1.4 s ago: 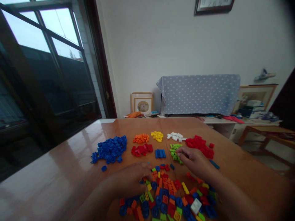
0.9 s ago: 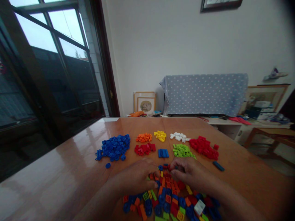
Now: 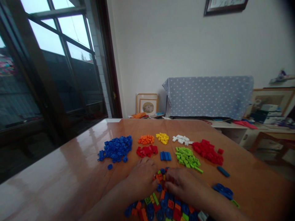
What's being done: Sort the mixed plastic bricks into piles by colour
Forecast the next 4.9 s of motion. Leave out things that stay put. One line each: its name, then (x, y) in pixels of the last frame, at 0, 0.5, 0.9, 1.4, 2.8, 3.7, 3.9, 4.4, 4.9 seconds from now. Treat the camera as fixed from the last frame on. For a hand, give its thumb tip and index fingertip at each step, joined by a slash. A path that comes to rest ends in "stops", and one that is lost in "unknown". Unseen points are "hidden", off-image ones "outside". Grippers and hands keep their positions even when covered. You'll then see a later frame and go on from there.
heap of mixed-colour bricks: (165, 200) (165, 202) (165, 203) (165, 202) (167, 190) stops
small orange brick: hidden hidden hidden (162, 177) (164, 167) (141, 132) (143, 134) (145, 134) (143, 132)
left hand: (156, 181)/(156, 178) (156, 182)/(157, 176) (157, 183)/(158, 176) (156, 182)/(159, 179) (167, 172)/(167, 166) (141, 135)/(140, 134) (141, 137)/(142, 136) (144, 136)/(145, 135) (140, 134)/(141, 133)
right hand: (170, 184)/(170, 185) (171, 185)/(171, 184) (169, 187)/(169, 184) (169, 190)/(169, 187) (168, 166)/(168, 169) (172, 164)/(168, 165) (173, 163)/(170, 165) stops

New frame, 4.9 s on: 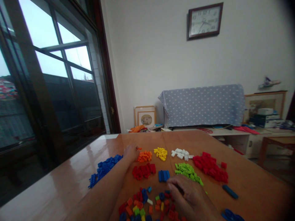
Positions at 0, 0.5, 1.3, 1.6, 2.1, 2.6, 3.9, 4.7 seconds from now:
small orange brick: hidden hidden hidden hidden (138, 204) (144, 199) (143, 151) (140, 148)
left hand: (137, 151)/(138, 150) (140, 150)/(140, 150) (137, 189)/(142, 184) (127, 207)/(134, 202) (131, 210)/(138, 206) (139, 209)/(143, 208) (141, 154)/(142, 152) (139, 150)/(142, 149)
right hand: (172, 186)/(169, 191) (173, 185)/(169, 189) (171, 189)/(174, 198) (170, 191)/(175, 201) (170, 191)/(175, 202) (169, 191)/(174, 201) (172, 188)/(174, 196) (173, 185)/(175, 195)

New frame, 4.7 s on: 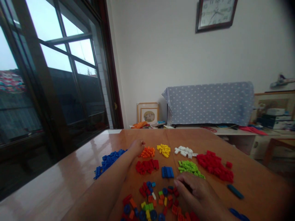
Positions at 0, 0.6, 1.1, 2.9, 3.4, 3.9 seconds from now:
left hand: (143, 146)/(145, 144) (133, 188)/(139, 187) (133, 208)/(135, 206) unknown

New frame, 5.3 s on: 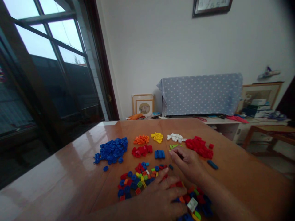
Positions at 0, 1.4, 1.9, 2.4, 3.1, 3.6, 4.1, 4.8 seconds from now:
heap of mixed-colour bricks: (164, 190) (166, 182) (169, 189) (166, 188) (164, 188) (161, 188) stops
left hand: outside/(186, 207) (186, 202)/(194, 186) (160, 175)/(165, 173) (160, 180)/(159, 183) (154, 176)/(157, 178) (149, 169)/(153, 169) (147, 172)/(151, 173) (149, 193)/(151, 185)
right hand: (172, 152)/(173, 159) (184, 143)/(185, 150) (178, 170)/(178, 172) (185, 180)/(183, 182) (177, 178)/(174, 176) (176, 181)/(171, 173) (177, 178)/(173, 176) (175, 179)/(173, 177)

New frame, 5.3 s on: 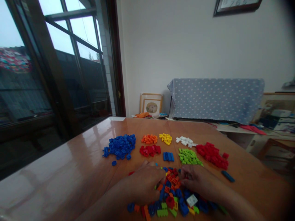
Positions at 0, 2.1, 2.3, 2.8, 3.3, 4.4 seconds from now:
heap of mixed-colour bricks: (171, 193) (165, 187) stops
small orange brick: (180, 176) (181, 160) (180, 160) (178, 163) (150, 134) hidden
right hand: (187, 183)/(185, 183) (187, 164)/(185, 165) (185, 163)/(184, 166) (183, 165)/(181, 168) (184, 164)/(182, 167) (183, 165)/(185, 171)

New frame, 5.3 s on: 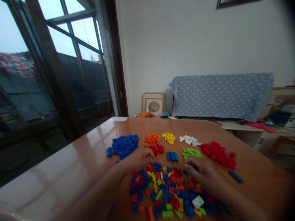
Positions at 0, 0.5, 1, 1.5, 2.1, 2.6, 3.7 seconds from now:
small red brick: (150, 168) (152, 166) (147, 152) (148, 153) (145, 152) (146, 152) hidden
left hand: (150, 161)/(154, 162) (148, 164)/(152, 166) (144, 155)/(148, 154) (145, 159)/(148, 157) (140, 157)/(143, 158) (142, 154)/(145, 154) (151, 166)/(152, 167)

